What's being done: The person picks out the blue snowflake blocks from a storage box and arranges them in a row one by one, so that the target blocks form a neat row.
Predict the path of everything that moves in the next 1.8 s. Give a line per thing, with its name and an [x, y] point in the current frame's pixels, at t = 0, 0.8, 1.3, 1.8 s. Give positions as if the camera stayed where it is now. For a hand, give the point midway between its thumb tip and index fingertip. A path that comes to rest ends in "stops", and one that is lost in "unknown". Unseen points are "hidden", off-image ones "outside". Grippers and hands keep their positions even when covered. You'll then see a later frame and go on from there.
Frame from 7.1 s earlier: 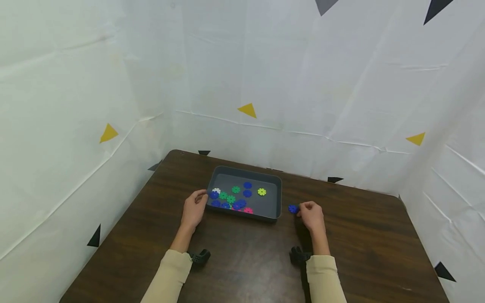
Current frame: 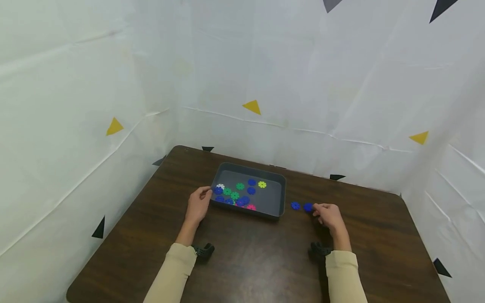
right hand: [311, 206] [308, 206] [310, 203] [293, 186]

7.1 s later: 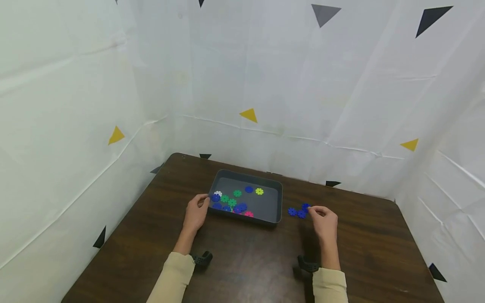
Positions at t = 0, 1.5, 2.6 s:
right hand: [309, 206] [314, 213] [295, 197]

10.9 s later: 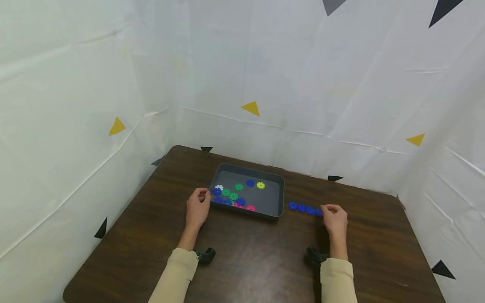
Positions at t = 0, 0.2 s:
right hand: [321, 205] [309, 201]

